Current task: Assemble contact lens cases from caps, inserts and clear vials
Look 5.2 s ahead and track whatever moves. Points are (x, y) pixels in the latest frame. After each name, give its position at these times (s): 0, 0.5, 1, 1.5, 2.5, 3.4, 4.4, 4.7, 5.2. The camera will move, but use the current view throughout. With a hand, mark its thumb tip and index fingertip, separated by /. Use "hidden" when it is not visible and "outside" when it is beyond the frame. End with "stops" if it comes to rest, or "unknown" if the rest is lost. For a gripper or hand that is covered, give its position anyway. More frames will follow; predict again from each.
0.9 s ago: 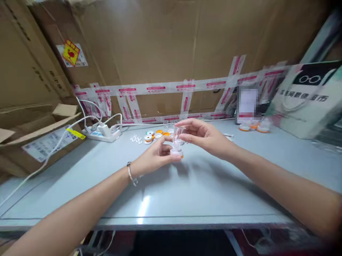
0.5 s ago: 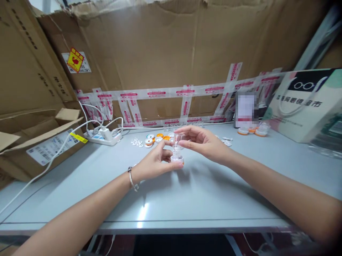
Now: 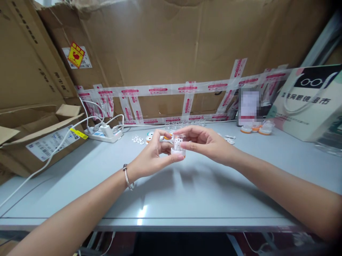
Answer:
orange cap with white lens basket: (178, 151) (177, 149) (177, 152) (174, 151) (179, 154) (173, 143) stops
clear plastic vial: (178, 143) (178, 141) (178, 144) (176, 143) (180, 145) (173, 136) (171, 135) stops
left hand: (182, 156)/(172, 140) (182, 152)/(173, 137) (182, 155)/(171, 143) (181, 155)/(170, 143) (182, 154)/(172, 143) (178, 146)/(168, 130) (175, 142)/(179, 145) (176, 143)/(183, 142) (176, 142)/(177, 137)
right hand: (182, 145)/(174, 135) (182, 144)/(175, 133) (181, 148)/(175, 136) (177, 148)/(176, 140) (180, 144)/(182, 140) (184, 136)/(183, 129) (177, 143)/(168, 146) stops

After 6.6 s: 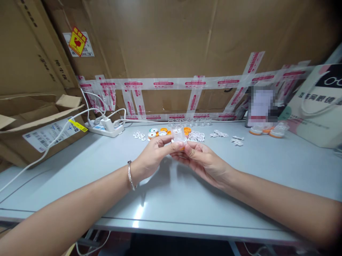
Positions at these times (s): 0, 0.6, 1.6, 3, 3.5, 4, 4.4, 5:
orange cap with white lens basket: (179, 142) (181, 145) (180, 146) hidden hidden (269, 135) stops
clear plastic vial: (178, 134) (179, 135) (176, 139) hidden hidden (271, 129) stops
small white ring insert: hidden hidden hidden hidden hidden (141, 137) (163, 135) (187, 162)
left hand: (185, 143)/(192, 144) (182, 144)/(185, 151) (176, 138)/(180, 129) (169, 135)/(172, 123) (133, 115)/(136, 114) (142, 134)/(143, 131) (163, 138)/(164, 139) (188, 163)/(188, 163)
right hand: (184, 144)/(175, 148) (187, 149)/(186, 154) (183, 140)/(176, 144) unknown

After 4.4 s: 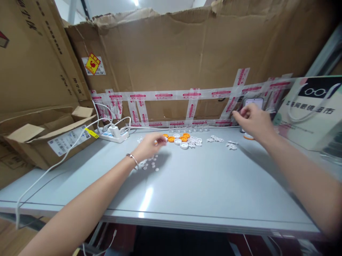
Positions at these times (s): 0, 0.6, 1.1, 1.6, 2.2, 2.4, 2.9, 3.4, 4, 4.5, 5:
white round cap: (155, 140) (155, 140) (155, 140) (155, 140) (155, 140) (155, 140) (155, 138) (152, 138) (186, 160) (183, 159) (182, 157)
small white ring insert: (165, 140) (186, 164) (184, 164) (184, 164) (184, 164) (184, 164) (184, 164) (184, 164) (185, 160) (184, 162) (183, 159)
left hand: (164, 143)/(166, 144) (186, 164)/(186, 164) (168, 141)/(167, 142) (152, 154)/(154, 154) (155, 154)/(156, 155) (155, 153)/(156, 154) (155, 137)/(155, 135) (162, 135)/(163, 135) (180, 156)/(182, 159) (170, 145)/(175, 147) (155, 150)/(158, 152)
right hand: (234, 114)/(241, 116) (200, 135)/(206, 136) (190, 146)/(195, 150) (188, 165)/(187, 162) (188, 146)/(186, 145) (186, 146)/(184, 148) (186, 145)/(183, 145) (189, 139)/(185, 140) (184, 152)/(185, 153) (185, 158)/(181, 152) (183, 159)/(179, 152)

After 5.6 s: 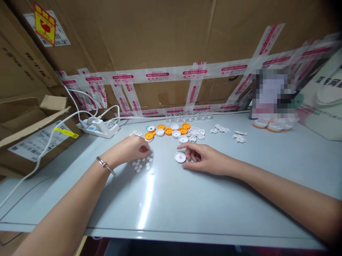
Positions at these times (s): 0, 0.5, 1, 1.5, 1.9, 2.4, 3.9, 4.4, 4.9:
small white disc: (149, 151) (162, 152) (179, 158) (179, 157) (178, 157) hidden hidden hidden hidden
small white plastic clip: hidden hidden hidden hidden hidden hidden (185, 144) (180, 153) (179, 154)
left hand: (147, 152)/(148, 155) (159, 154)/(162, 154) (176, 158)/(177, 160) (175, 159)/(177, 161) (174, 152)/(174, 154) (136, 149)/(138, 152) (162, 148)/(163, 149) (179, 153)/(179, 155) (178, 154)/(179, 156)
right hand: (184, 167)/(178, 152) (181, 164)/(179, 158) (181, 164)/(179, 158) (180, 164)/(179, 158) (181, 164)/(179, 158) (181, 164)/(180, 158) (183, 149)/(182, 146) (182, 155)/(182, 156) (180, 154)/(181, 157)

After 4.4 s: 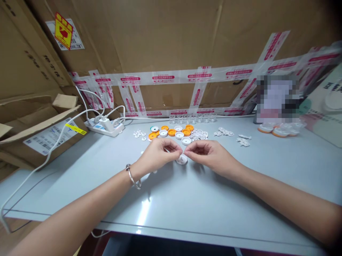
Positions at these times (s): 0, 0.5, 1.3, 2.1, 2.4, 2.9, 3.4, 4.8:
white round cap: (182, 160) (182, 160) (182, 160) (182, 160) (182, 160) (180, 157) (179, 158) (177, 155)
left hand: (182, 153)/(183, 155) (182, 154)/(182, 156) (181, 157)/(180, 159) (181, 159)/(179, 160) (174, 154)/(177, 157) (176, 161)/(181, 158) (174, 160)/(183, 159) (114, 147)/(116, 148)
right hand: (185, 154)/(185, 156) (183, 153)/(184, 156) (183, 157)/(183, 159) (183, 158)/(185, 160) (184, 155)/(185, 156) (183, 160)/(181, 158) (184, 161)/(179, 158) (182, 159)/(177, 148)

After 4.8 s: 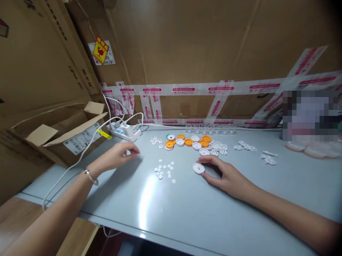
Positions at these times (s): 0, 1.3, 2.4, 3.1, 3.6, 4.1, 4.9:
left hand: (137, 155)/(138, 156) (165, 163)/(164, 164) (193, 163)/(195, 166) (190, 165)/(196, 167) (178, 164)/(177, 163) (175, 165)/(180, 168) (200, 174)/(196, 160)
right hand: (204, 174)/(199, 162) (207, 174)/(201, 164) (204, 171)/(198, 165) (203, 170)/(197, 164) (204, 171)/(198, 164) (211, 164)/(205, 159) (210, 165)/(205, 165)

